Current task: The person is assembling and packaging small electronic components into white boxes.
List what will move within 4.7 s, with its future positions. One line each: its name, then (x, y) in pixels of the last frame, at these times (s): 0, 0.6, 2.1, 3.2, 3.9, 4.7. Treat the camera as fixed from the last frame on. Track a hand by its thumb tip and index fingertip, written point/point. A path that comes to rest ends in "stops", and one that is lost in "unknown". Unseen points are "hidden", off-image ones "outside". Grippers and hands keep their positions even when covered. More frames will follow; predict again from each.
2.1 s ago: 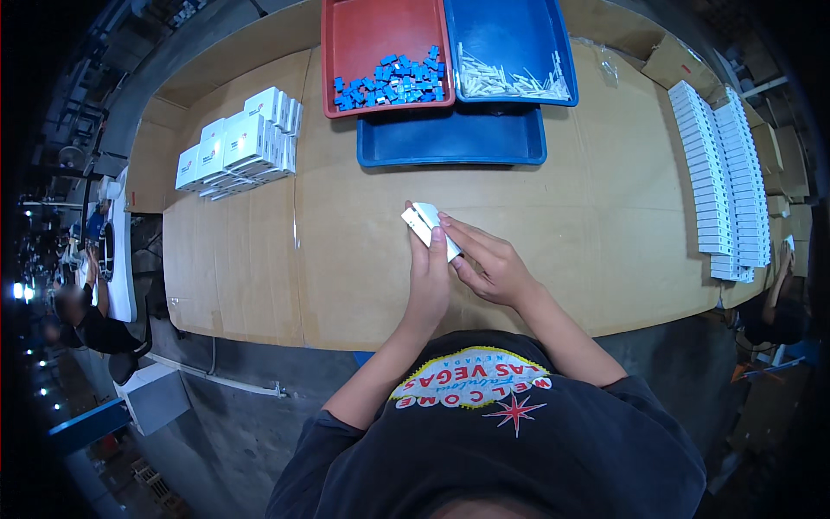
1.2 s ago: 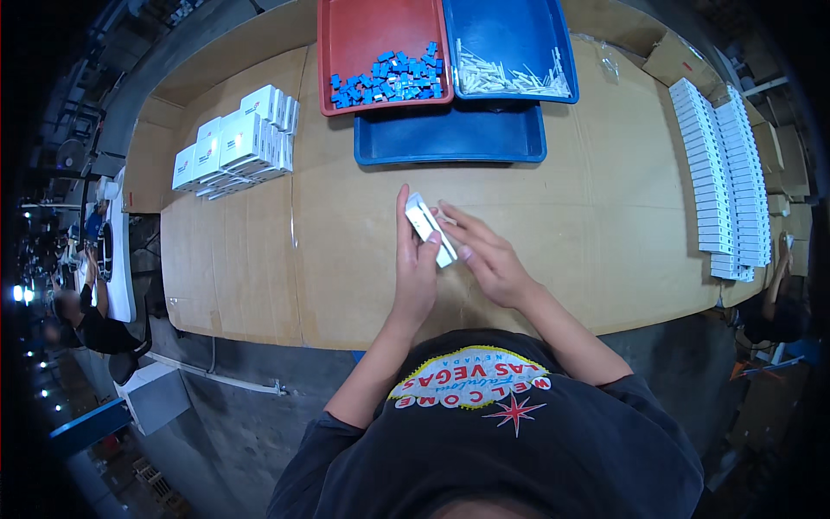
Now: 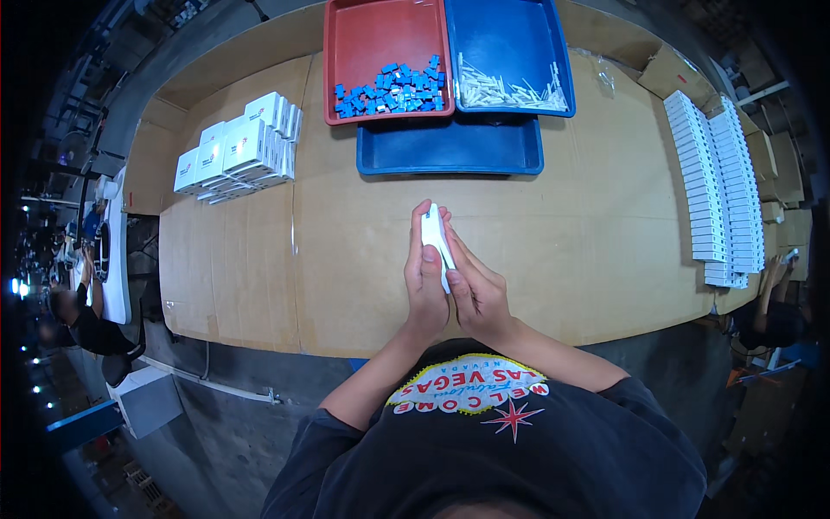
white plastic box base: (432, 235) (444, 238) (420, 240) (464, 241) (424, 233) (436, 239)
white square box cover: (445, 248) (458, 236) (437, 247) (477, 241) (440, 238) (446, 239)
left hand: (421, 244)/(427, 205) (458, 262)/(423, 199) (403, 246)/(424, 212) (477, 259)/(444, 209) (425, 234)/(444, 231) (448, 266)/(426, 209)
right hand: (450, 271)/(450, 231) (462, 235)/(443, 226) (444, 281)/(452, 228) (510, 233)/(469, 206) (450, 264)/(446, 231) (460, 247)/(449, 228)

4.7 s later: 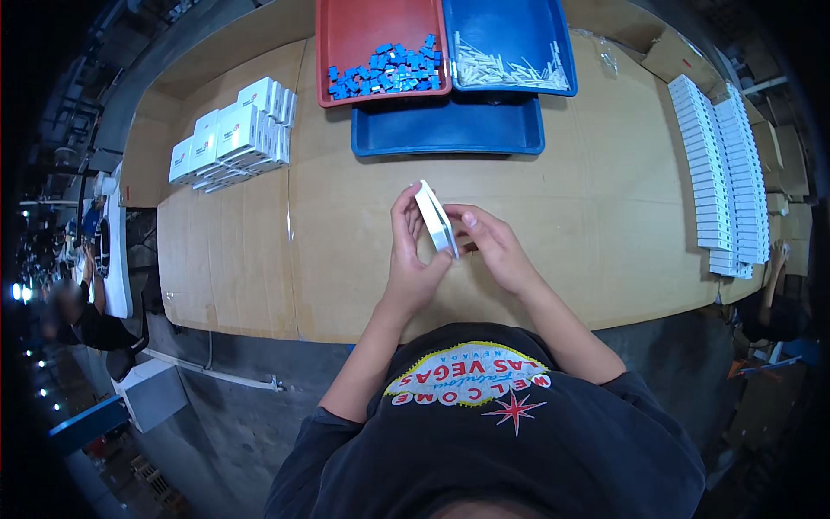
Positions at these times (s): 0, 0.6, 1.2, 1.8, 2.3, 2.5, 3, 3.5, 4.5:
white plastic box base: (433, 221) (420, 215) (421, 222) (415, 229) (438, 240) (435, 233) (425, 233) (423, 242) (434, 256)
white square box cover: (444, 221) (438, 228) (436, 229) (431, 236) (451, 245) (445, 238) (436, 236) (438, 238) (451, 260)
left hand: (446, 248)/(422, 190) (425, 216)/(417, 183) (425, 241)/(421, 187) (419, 245)/(405, 184) (435, 276)/(424, 190) (438, 264)/(415, 186) (435, 247)/(418, 195) (418, 257)/(422, 203) (417, 223)/(460, 220)
right hand: (458, 228)/(446, 209) (437, 255)/(440, 211) (446, 254)/(444, 216) (457, 232)/(442, 202) (464, 217)/(433, 222) (460, 215)/(439, 214) (431, 241)/(430, 204) (437, 244)/(432, 210) (439, 295)/(431, 220)

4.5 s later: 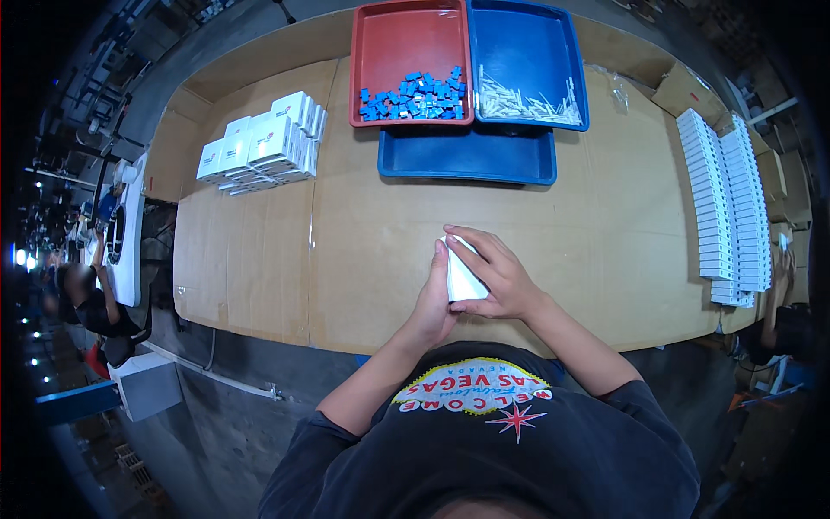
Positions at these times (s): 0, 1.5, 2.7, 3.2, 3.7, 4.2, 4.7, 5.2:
white plastic box base: (451, 270) (437, 283) (445, 244) stops
white square box cover: (467, 274) (497, 291) (495, 249) stops
small clear plastic bag: hidden hidden (514, 147) (477, 239) (459, 234) (472, 230) (476, 236) (472, 215)
left hand: (434, 243)/(474, 242) (421, 314)/(428, 292) (447, 278)/(441, 255) (473, 237)/(469, 224) (443, 216)/(450, 217) (452, 223)/(443, 217) (472, 239)/(470, 233) (475, 233)/(474, 230)
right hand: (451, 310)/(448, 239) (493, 323)/(493, 297) (512, 163)/(516, 156) (485, 232)/(483, 226) (475, 241)/(472, 238) (484, 232)/(483, 240) (481, 232)/(485, 240) (488, 221)/(488, 212)

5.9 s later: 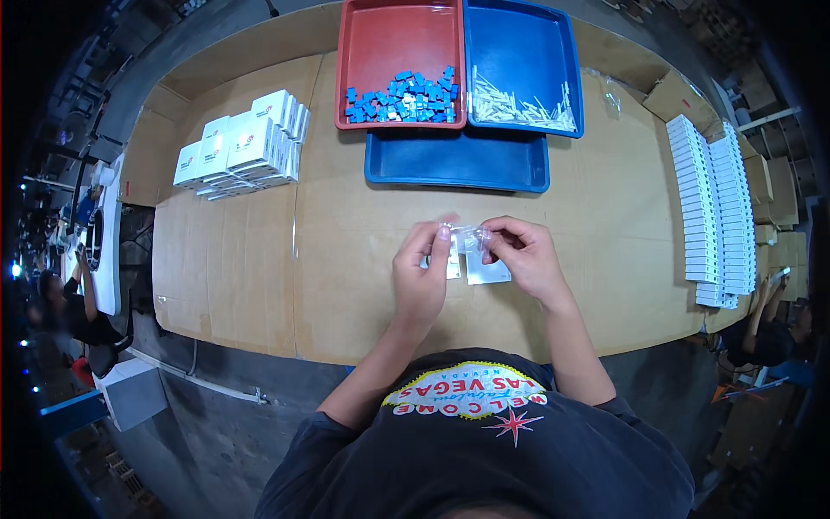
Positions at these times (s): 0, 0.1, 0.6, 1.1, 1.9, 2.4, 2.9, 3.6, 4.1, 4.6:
small clear plastic bag: (464, 240) (458, 246) (466, 255) (470, 292) (463, 294) (457, 282) (455, 299) (448, 268) (453, 284) (455, 288)
small white plastic pin: hidden hidden hidden hidden hidden hidden hidden (473, 234) (460, 267) hidden
left hand: (454, 235)/(457, 228) (470, 250)/(456, 219) (478, 269)/(472, 237) (467, 272)/(479, 272) (462, 281)/(474, 288) (452, 275)/(471, 276) (456, 294)/(470, 294) (434, 249)/(464, 250) (444, 257)/(466, 269) (445, 257)/(468, 263)
right hand: (486, 237)/(479, 231) (483, 239)/(475, 235) (487, 242)/(480, 234) (474, 270)/(463, 285) (457, 268)/(449, 296) (533, 127)/(534, 128) (526, 101)/(528, 100) (488, 225)/(486, 218) (466, 268)/(463, 265) (452, 275)/(447, 280)

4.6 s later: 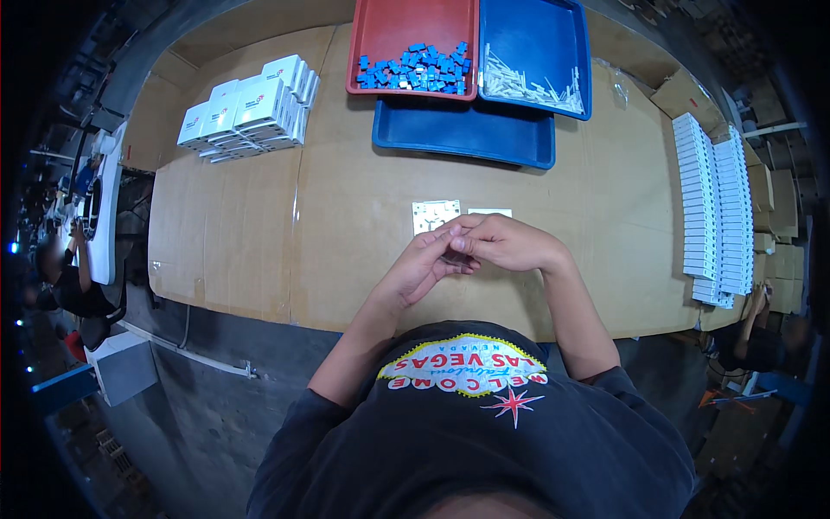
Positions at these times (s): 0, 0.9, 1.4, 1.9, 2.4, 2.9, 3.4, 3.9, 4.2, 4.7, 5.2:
small clear plastic bag: (456, 256) (447, 257) (449, 257) (441, 254) (442, 251) (451, 237) (452, 244) (453, 246) (453, 245) (455, 249) (456, 240)
small white plastic pin: hidden hidden hidden (531, 89) (556, 89) (486, 219) (469, 222) (459, 236) (457, 230) (451, 258) (451, 254)
left hand: (448, 225)/(471, 233) (435, 226)/(462, 238) (441, 240)/(467, 244) (430, 238)/(456, 241) (430, 236)/(456, 235) (436, 217)/(466, 219) (441, 223)/(467, 229) stops
right hand: (456, 240)/(449, 248) (449, 235)/(441, 238) (544, 88)/(541, 81) (535, 92)/(534, 88) (564, 96)/(552, 82) (493, 217)/(491, 207) (482, 220)/(479, 214) (473, 237)/(464, 228) (466, 232)/(454, 236) (459, 232)/(449, 241) (465, 214)/(449, 228)

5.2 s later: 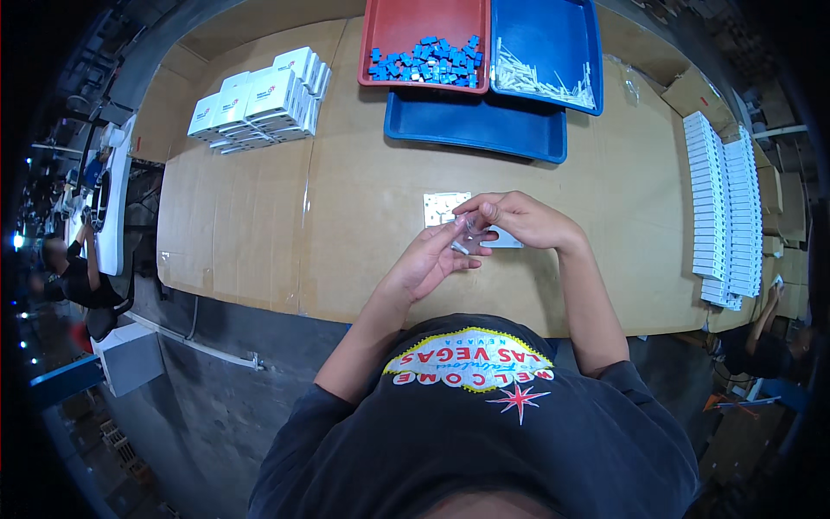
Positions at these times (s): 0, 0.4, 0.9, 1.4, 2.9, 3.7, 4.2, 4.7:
right hand: (477, 208)/(460, 222) (513, 158)/(503, 161) (576, 98)/(579, 96) (568, 92)/(573, 91) (482, 211)/(480, 206) (465, 224)/(461, 234) (464, 219)/(458, 229) (481, 189)/(476, 198)

